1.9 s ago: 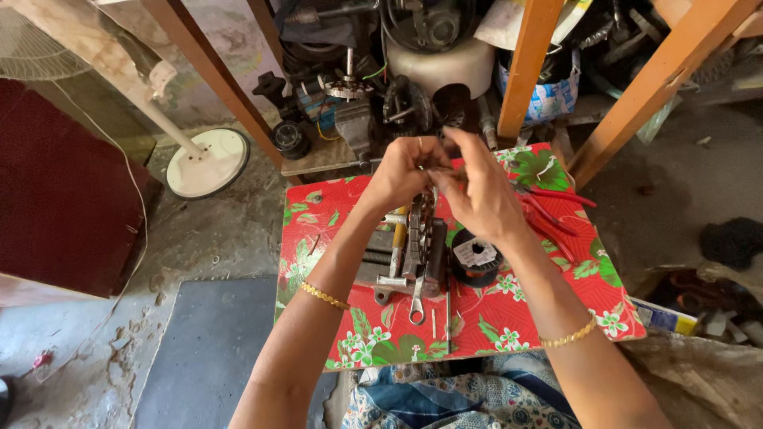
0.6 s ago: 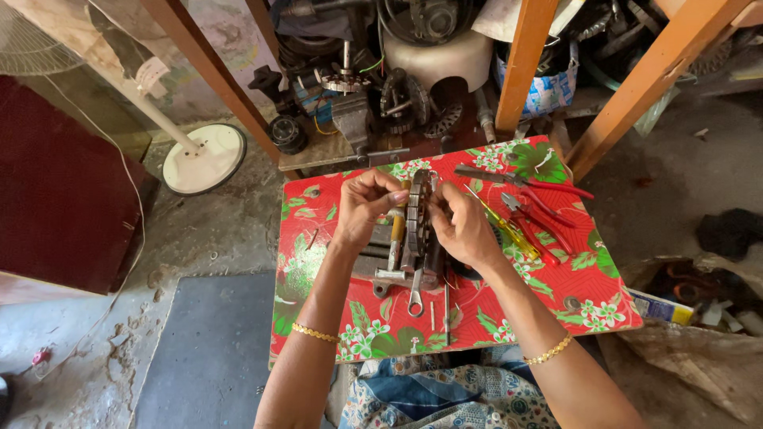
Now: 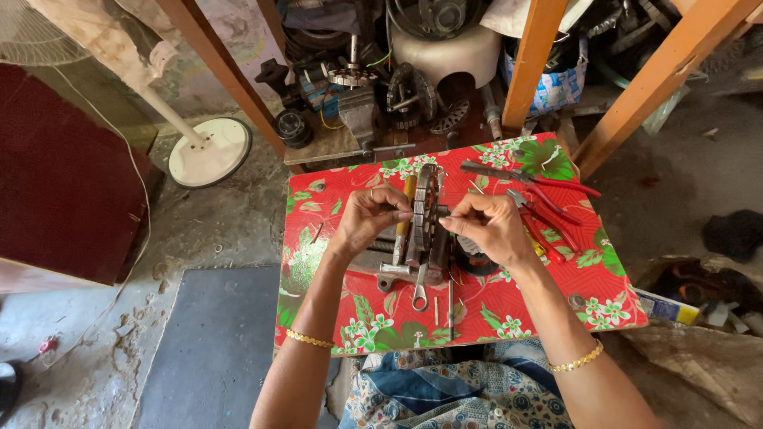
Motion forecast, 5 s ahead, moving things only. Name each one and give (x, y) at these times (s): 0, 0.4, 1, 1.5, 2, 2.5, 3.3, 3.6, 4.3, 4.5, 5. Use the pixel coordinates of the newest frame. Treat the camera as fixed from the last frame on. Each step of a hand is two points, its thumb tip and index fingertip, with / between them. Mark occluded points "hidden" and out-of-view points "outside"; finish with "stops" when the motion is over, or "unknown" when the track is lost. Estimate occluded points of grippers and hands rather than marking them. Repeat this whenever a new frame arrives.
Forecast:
thin copper wire: (429, 217) (444, 211) (485, 191) (440, 182) (435, 181) (425, 191) (434, 214) (445, 202) (462, 185) (443, 181) (431, 181)
left hand: (408, 216)/(407, 210) (388, 191)/(388, 187) (457, 200)/(457, 196) (461, 173)/(453, 171) (429, 161)/(417, 165) (414, 180)/(404, 183) (406, 218)/(404, 212) (387, 178)/(389, 180) (463, 173)/(471, 167) (450, 169)/(456, 164) (422, 154)/(418, 159)
right hand: (445, 223)/(456, 229) (475, 218)/(486, 225) (505, 199)/(513, 203) (436, 198)/(441, 193) (437, 195)/(442, 200) (433, 200)/(438, 201) (453, 215)/(464, 223) (481, 203)/(488, 208) (461, 202)/(466, 199) (441, 197)/(441, 196) (436, 196)/(442, 204)

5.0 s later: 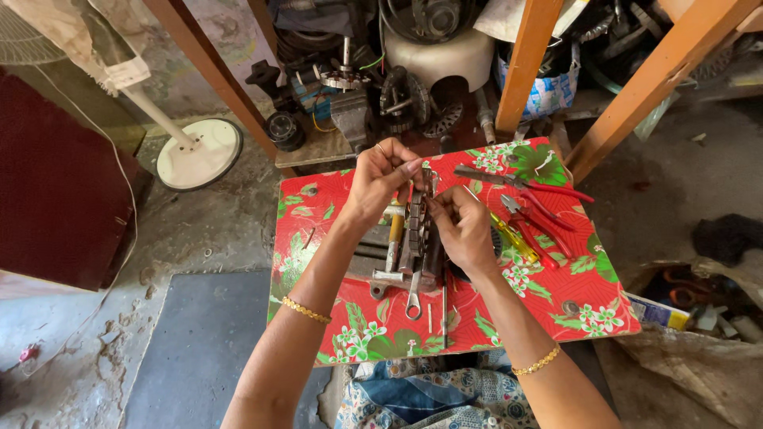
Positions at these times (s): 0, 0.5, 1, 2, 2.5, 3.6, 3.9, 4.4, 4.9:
thin copper wire: (427, 186) (418, 201) (434, 199) (472, 210) (514, 208) (459, 202) (458, 193) (433, 185) (422, 195)
left hand: (418, 159)/(414, 163) (392, 187)/(386, 190) (397, 201)/(392, 201) (426, 205)/(398, 181) (423, 202)/(409, 198) (443, 215)/(452, 201) (452, 181)/(459, 182) (433, 152)/(425, 152) (407, 180)/(398, 183)
right hand: (432, 201)/(437, 209) (437, 211)/(440, 213) (462, 193)/(468, 196) (514, 203)/(521, 208) (591, 207)/(597, 204) (476, 206)/(476, 212) (458, 206)/(462, 201) (434, 209)/(438, 212) (434, 211)/(438, 214)

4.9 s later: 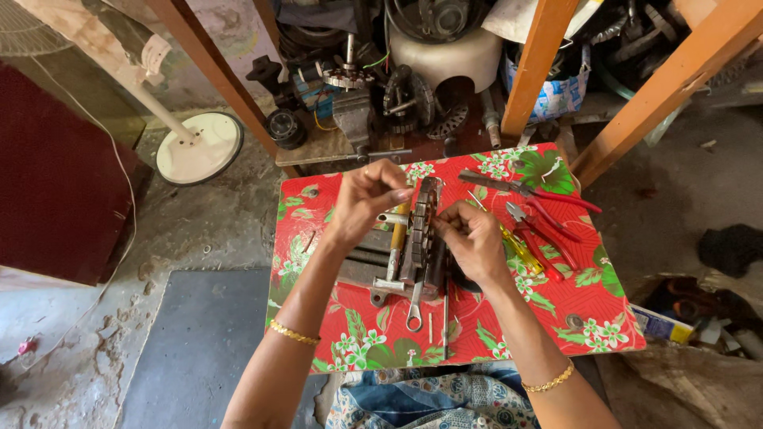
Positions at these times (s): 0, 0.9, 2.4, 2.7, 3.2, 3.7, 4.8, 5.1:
thin copper wire: (424, 207) (452, 220) (439, 196) (428, 194) (437, 221) (451, 230) (483, 202) (442, 190)
left hand: (410, 192)/(400, 196) (393, 192)/(394, 185) (437, 167)/(428, 168) (412, 167)/(406, 171) (410, 228)/(396, 223) (408, 230)/(408, 224) (464, 183)/(474, 180) (460, 162)/(457, 165)
right hand: (437, 224)/(441, 227) (507, 222)/(515, 228) (441, 213)/(445, 219) (439, 215)/(443, 221) (463, 221)/(467, 226) (490, 233)/(502, 242) (498, 231)/(505, 234) (440, 203)/(446, 210)

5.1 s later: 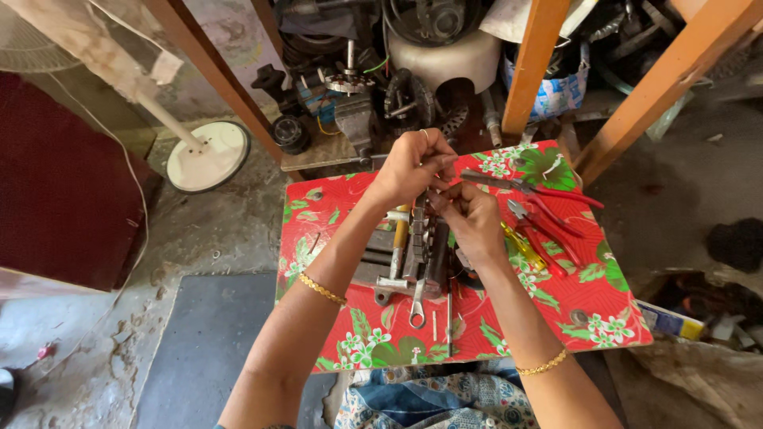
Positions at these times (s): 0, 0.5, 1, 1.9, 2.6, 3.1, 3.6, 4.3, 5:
thin copper wire: (436, 185) (429, 183) (418, 194) (441, 224) (490, 217) (487, 238) stops
left hand: (453, 157)/(450, 160) (415, 156)/(414, 164) (396, 168)/(392, 176) (399, 223)/(402, 213) (438, 202)/(433, 177) (474, 243)/(481, 248) (468, 238)/(476, 237) (476, 239)/(484, 242) (476, 241)/(481, 243)
right hand: (435, 198)/(441, 205) (439, 203)/(445, 208) (433, 210)/(436, 219) (476, 229)/(483, 232) (538, 216)/(540, 220) (502, 234)/(498, 208) (493, 239)/(497, 225) (486, 236)/(482, 233) (491, 227)/(492, 227)

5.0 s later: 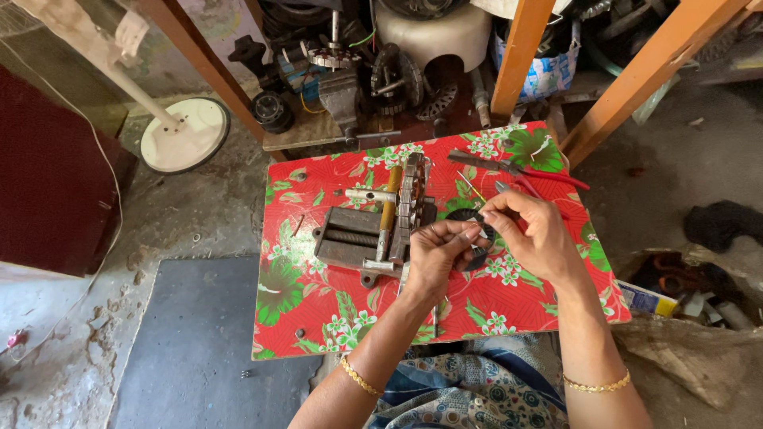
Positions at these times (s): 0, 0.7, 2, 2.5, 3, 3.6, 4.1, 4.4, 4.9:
thin copper wire: (480, 222) (480, 226) (480, 227) (487, 234) (490, 228) (479, 215) (446, 201) (458, 207) (436, 179)
left hand: (472, 228)/(476, 230) (471, 231)/(480, 235) (468, 235)/(471, 231) (475, 243)/(481, 239) (467, 248)/(471, 234) (495, 301)/(504, 290) (526, 345)/(546, 327) (444, 223)/(448, 200) (450, 168)/(456, 165)
right hand: (488, 214)/(488, 214) (483, 222)/(490, 222) (488, 224)/(493, 236) (496, 224)/(499, 224) (524, 219)/(524, 218) (490, 212)/(494, 205) (448, 200)/(451, 203) (470, 207)/(475, 214) (436, 191)/(438, 179)

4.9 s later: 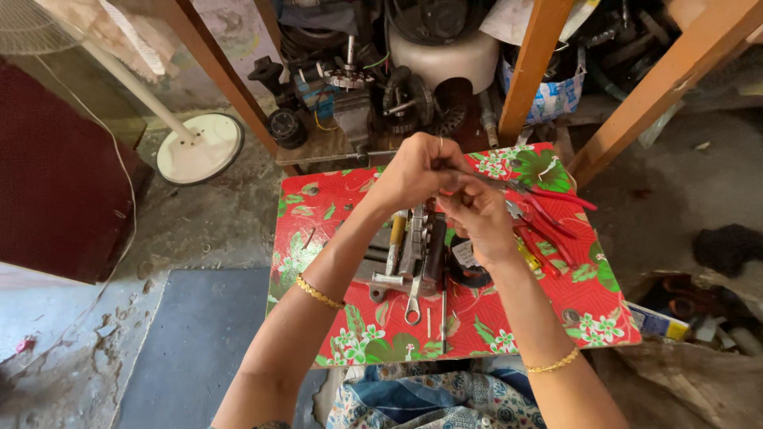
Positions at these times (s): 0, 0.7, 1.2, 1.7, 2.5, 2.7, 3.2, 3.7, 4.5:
thin copper wire: (445, 191) (425, 195) (427, 215) (439, 213) (460, 202) (451, 194) (435, 187) (423, 207) (451, 219)
left hand: (459, 180)/(465, 177) (413, 178)/(407, 182) (406, 217)/(402, 216) (391, 193)/(394, 185) (470, 196)/(466, 186) (475, 189)/(462, 182) (432, 154)/(419, 159) (403, 203)/(387, 202) (408, 216)/(407, 209)
right hand: (445, 203)/(447, 191) (432, 210)/(435, 214) (448, 219)/(456, 224) (472, 219)/(483, 226) (457, 211)/(473, 194) (445, 200)/(456, 196) (434, 214)/(435, 213) (442, 212)/(446, 213) (486, 222)/(494, 227)

